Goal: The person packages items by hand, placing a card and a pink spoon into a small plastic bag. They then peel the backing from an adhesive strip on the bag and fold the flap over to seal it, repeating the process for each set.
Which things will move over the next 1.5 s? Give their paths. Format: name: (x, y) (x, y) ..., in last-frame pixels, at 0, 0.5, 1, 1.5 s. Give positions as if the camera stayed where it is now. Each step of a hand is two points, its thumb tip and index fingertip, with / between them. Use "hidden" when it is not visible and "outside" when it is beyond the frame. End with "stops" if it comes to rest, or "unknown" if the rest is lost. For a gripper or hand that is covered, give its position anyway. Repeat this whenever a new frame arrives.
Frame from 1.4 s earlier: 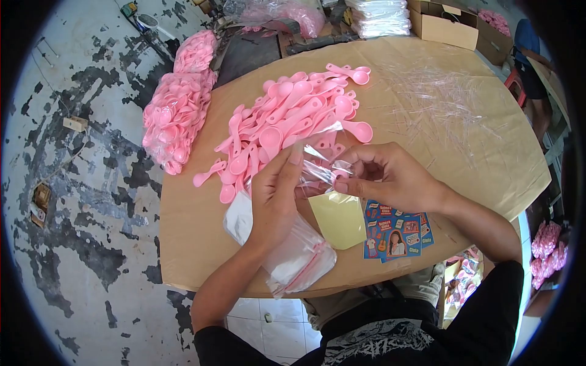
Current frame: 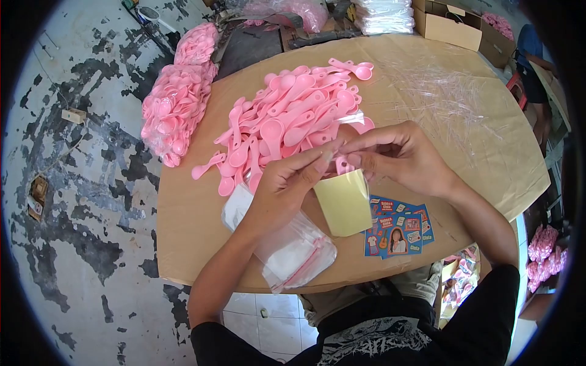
left hand: (328, 164)/(338, 143) (318, 173)/(334, 171) (333, 197)/(313, 184) (253, 149)/(259, 147)
right hand: (356, 161)/(345, 155) (377, 165)/(358, 170) (378, 158)/(355, 135) (427, 220)/(419, 203)

